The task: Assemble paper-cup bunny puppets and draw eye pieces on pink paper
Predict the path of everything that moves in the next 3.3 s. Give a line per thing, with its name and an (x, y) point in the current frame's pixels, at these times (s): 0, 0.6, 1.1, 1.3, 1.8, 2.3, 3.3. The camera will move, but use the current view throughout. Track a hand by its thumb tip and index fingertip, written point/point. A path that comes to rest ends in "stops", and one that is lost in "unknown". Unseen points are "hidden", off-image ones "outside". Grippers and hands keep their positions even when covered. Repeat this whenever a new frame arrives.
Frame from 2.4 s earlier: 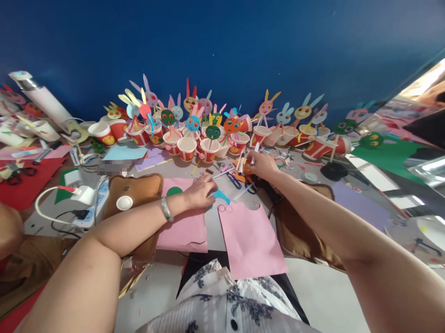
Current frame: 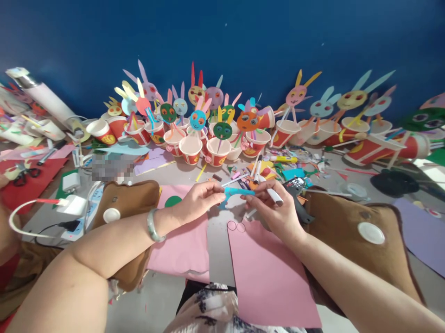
white marker pen: (273, 194) (270, 195) (269, 196) (268, 196) (258, 192) (274, 177) (236, 164)
bright blue paper scrap: (234, 192) (230, 194) (230, 195) (230, 195) (222, 188) (221, 176) (221, 181)
left hand: (226, 192)/(223, 199) (223, 198)/(219, 206) (223, 199)/(219, 205) (223, 198)/(219, 204) (214, 190)/(213, 195) (211, 183)/(212, 185) (206, 185)/(206, 187)
right hand: (246, 195)/(257, 193) (244, 197)/(256, 194) (243, 196)/(255, 194) (244, 196)/(255, 194) (243, 200)/(244, 201) (256, 190)/(257, 181) (229, 180)/(226, 178)

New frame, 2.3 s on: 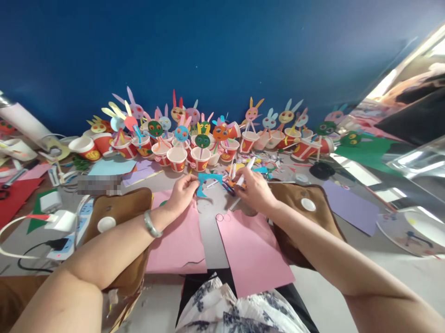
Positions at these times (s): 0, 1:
white marker pen: (245, 173) (217, 167)
right hand: (234, 186)/(234, 178) (212, 181)/(209, 181)

